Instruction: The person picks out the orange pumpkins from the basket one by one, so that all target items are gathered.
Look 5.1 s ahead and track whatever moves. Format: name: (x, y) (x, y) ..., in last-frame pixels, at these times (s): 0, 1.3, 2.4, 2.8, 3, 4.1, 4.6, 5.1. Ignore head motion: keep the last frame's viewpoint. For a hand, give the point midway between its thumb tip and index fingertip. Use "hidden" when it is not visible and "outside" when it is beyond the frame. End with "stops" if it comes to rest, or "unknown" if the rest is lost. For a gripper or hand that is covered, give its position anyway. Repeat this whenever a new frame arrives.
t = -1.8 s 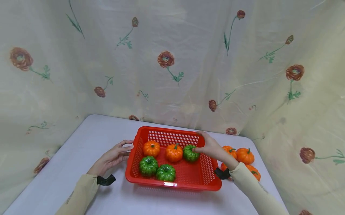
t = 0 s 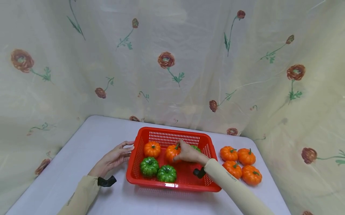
small orange pumpkin: (173, 153) (209, 154) (245, 181) (248, 187) stops
right hand: (178, 148) (212, 150) (245, 173) (249, 179) (248, 181) (248, 169) (228, 146) (198, 138)

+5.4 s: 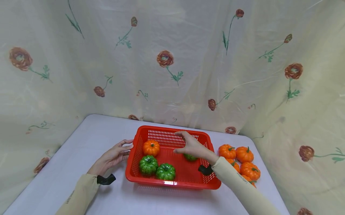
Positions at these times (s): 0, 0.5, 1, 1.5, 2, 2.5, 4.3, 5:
small orange pumpkin: (151, 148) (151, 148) (151, 148) (151, 148) (155, 149) (167, 147) hidden (266, 191)
right hand: (178, 140) (163, 141) (160, 143) (158, 144) (161, 145) (173, 143) unknown

